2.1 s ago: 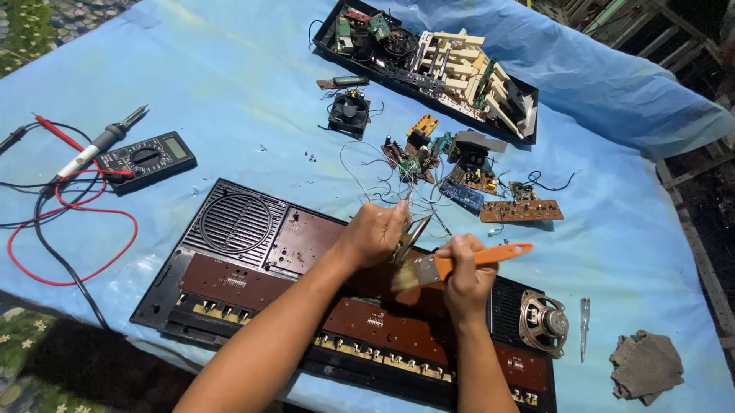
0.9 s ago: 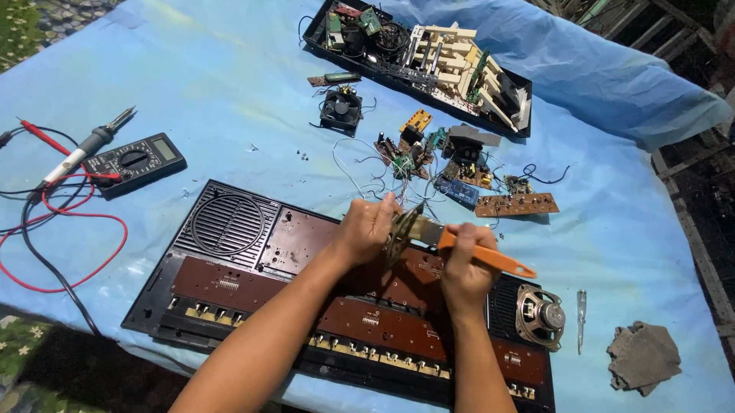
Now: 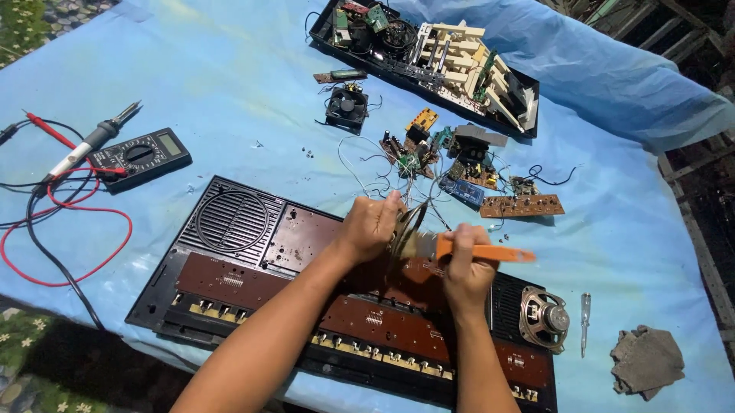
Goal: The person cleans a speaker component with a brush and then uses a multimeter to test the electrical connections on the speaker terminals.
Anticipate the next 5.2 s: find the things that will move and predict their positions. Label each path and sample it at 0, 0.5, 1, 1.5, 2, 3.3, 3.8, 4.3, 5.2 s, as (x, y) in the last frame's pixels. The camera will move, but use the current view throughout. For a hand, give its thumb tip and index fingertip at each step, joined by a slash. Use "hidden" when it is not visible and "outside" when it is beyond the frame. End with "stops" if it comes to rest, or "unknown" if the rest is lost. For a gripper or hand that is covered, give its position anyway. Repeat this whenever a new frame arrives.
orange-handled paintbrush: (462, 249) (454, 256) (470, 245) (462, 246) (450, 252) (456, 247) (462, 255) (469, 248) (490, 245)
small metal-framed speaker: (405, 232) (406, 236) (405, 232) (403, 231) (400, 232) (404, 237) (404, 232) (404, 230) (381, 248)
left hand: (397, 195)/(388, 230) (399, 198)/(390, 234) (399, 195)/(389, 230) (399, 196)/(388, 227) (393, 193)/(384, 227) (401, 200)/(391, 236) (394, 192)/(396, 233) (398, 196)/(389, 225) (379, 219)/(361, 222)
right hand: (464, 222)/(448, 243) (454, 228)/(442, 252) (491, 226)/(464, 236) (475, 225)/(460, 243) (446, 226)/(436, 247) (451, 224)/(447, 249) (457, 230)/(455, 256) (490, 223)/(469, 243) (503, 218)/(481, 235)

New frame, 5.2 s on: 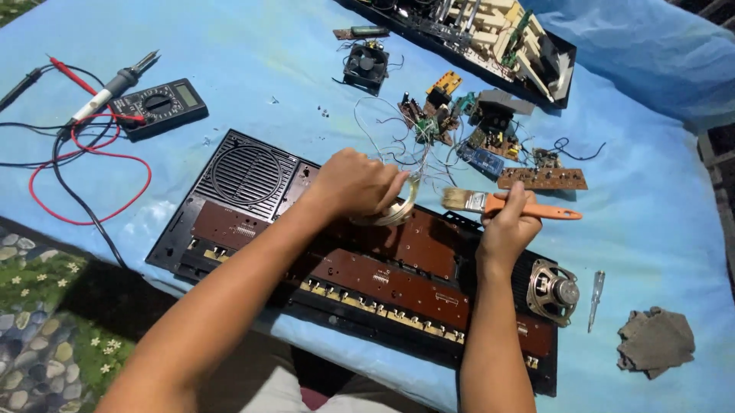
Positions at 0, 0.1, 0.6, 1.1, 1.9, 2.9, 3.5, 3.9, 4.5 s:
orange-handled paintbrush: (508, 205) (510, 207) (512, 210) (498, 210) (495, 196) (455, 204) (455, 204) (455, 204) hidden
small metal-framed speaker: (395, 206) (389, 216) (352, 213) stops
black digital multimeter: (158, 109) (158, 109) (158, 109) (158, 109) (173, 108) (174, 111) (177, 111) (181, 115) (192, 121)
grey and white soldering iron: (111, 91) (111, 91) (111, 91) (111, 91) (111, 91) (111, 91) (111, 91) (111, 91) (145, 86)
left hand: (395, 178)/(377, 181) (387, 193)/(369, 193) (363, 168)/(336, 180) (115, 145)/(70, 120) (185, 88)/(151, 104) (209, 140)/(159, 124) (211, 139)/(155, 116) (215, 148)/(158, 116) (219, 151)/(170, 116)
right hand: (524, 183)/(500, 200) (524, 184)/(500, 200) (526, 183)/(508, 194) (514, 173)/(497, 197) (487, 194)/(507, 186) (205, 122)/(194, 103) (191, 114)/(191, 104) (187, 111)/(175, 85) (169, 82)/(153, 73)

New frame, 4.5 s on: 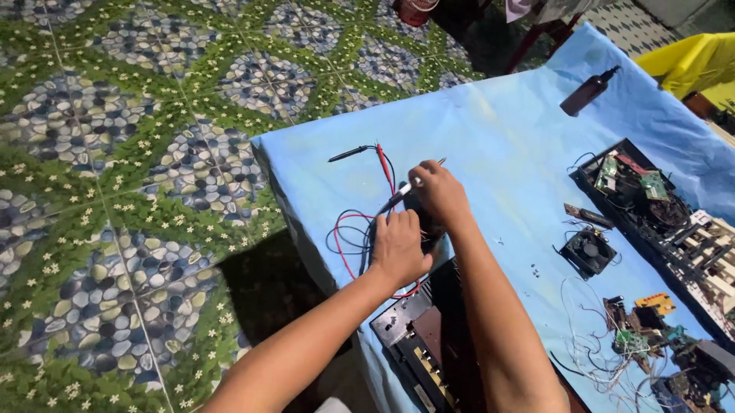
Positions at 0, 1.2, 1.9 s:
black digital multimeter: (427, 229) (459, 228) (459, 228)
grey and white soldering iron: (408, 188) (424, 188) (434, 186)
red test probe with lead: (384, 163) (340, 212) (276, 271)
black test probe with lead: (348, 154) (295, 203) hidden
left hand: (425, 257)/(413, 217) (333, 218)/(333, 200) (281, 272)/(271, 289)
right hand: (417, 189)/(413, 180) (345, 227)/(342, 205) (417, 210)/(412, 203)

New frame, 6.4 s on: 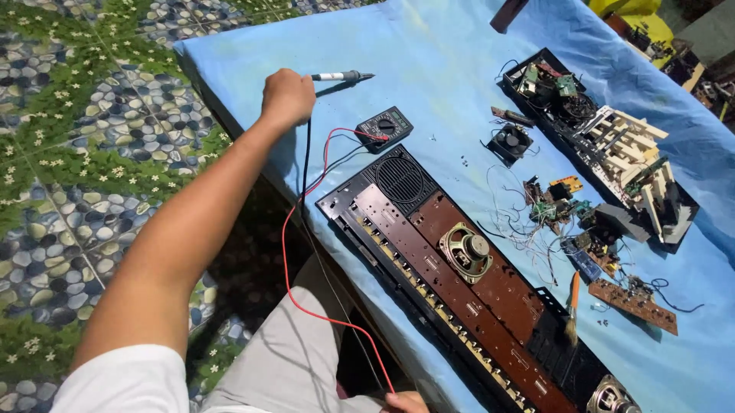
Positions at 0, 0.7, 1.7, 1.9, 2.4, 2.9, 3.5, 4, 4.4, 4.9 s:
grey and white soldering iron: (333, 77) (340, 95) stops
red test probe with lead: (394, 402) (411, 412) (479, 380) (500, 367) (502, 322) (489, 324) (459, 333) (442, 345) (416, 342) (406, 349)
black test probe with lead: hidden hidden (470, 372) (485, 360) (492, 318) (488, 329) (478, 379) hidden hidden hidden
left hand: (306, 79)/(299, 97) (382, 154)/(364, 148) (427, 334)/(403, 331) (431, 314)/(426, 315) (432, 288)/(414, 296) (427, 285)/(425, 277) (425, 318)/(388, 339) (424, 317)/(400, 332) (414, 343)/(387, 344) (403, 322)/(394, 363)
right hand: (391, 409)/(393, 399) outside/(406, 400) (455, 370)/(453, 357) (463, 354)/(465, 344) (482, 319)/(475, 308) (479, 328)/(485, 316) (452, 352)/(458, 341) (430, 360)/(428, 346) (413, 357)/(415, 352) (395, 371)/(394, 354)

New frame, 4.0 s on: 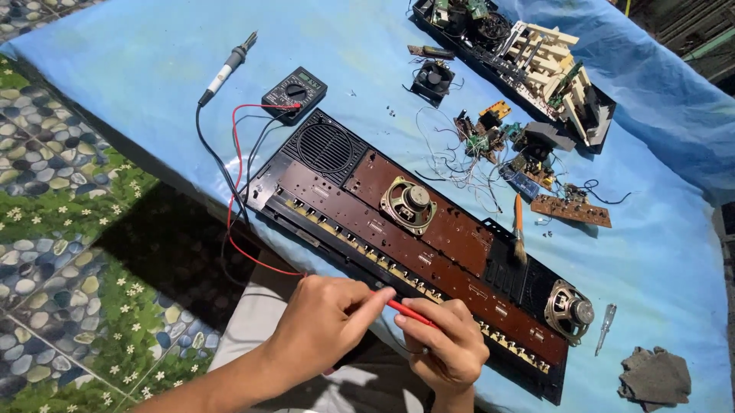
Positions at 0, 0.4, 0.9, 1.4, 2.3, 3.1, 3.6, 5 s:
red test probe with lead: (411, 313) (386, 316) (377, 326) (351, 331) (368, 327) (359, 273) (381, 206) (380, 182)
black test probe with lead: hidden hidden hidden hidden hidden (454, 305) (446, 233) (441, 224)
left hand: (386, 295)/(367, 315) (383, 321)/(357, 329) (368, 302)/(370, 342) (333, 314)/(317, 322) (361, 286)/(338, 315) (380, 246)/(355, 285) (383, 181)/(374, 180) (406, 178)/(390, 206)
right hand: (404, 327)/(398, 318) (387, 331)/(387, 326) (372, 351)/(367, 336) (358, 351)/(356, 343) (377, 334)/(380, 322) (451, 306)/(451, 296) (442, 239)/(446, 232) (443, 226)/(438, 223)

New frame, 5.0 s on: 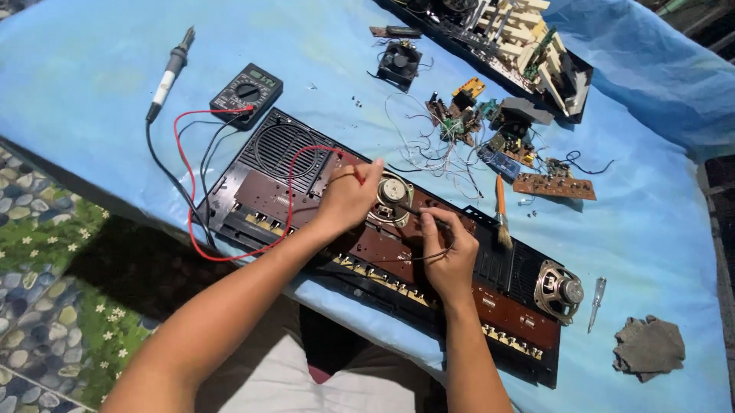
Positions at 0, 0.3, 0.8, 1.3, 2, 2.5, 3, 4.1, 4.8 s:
red test probe with lead: (356, 173) (353, 182) (359, 179) (350, 182) (371, 194) (364, 194) (357, 196) stops
black test probe with lead: (423, 213) (420, 221) (422, 221) (419, 222) (417, 223) (416, 224) (415, 224) (410, 227) (407, 229)
left hand: (382, 167)/(370, 197) (388, 173)/(359, 193) (384, 171)/(374, 190) (371, 173)/(360, 198) (388, 188)/(375, 207) (383, 199)/(373, 208) (372, 204)/(365, 207) stops
right hand: (425, 216)/(420, 213) (421, 219)/(415, 218) (423, 220)/(417, 217) (419, 223)/(415, 219) (417, 223)/(415, 221) (417, 224)/(415, 221) (416, 224)/(414, 221) (409, 227)/(407, 224) (401, 227)/(397, 224)

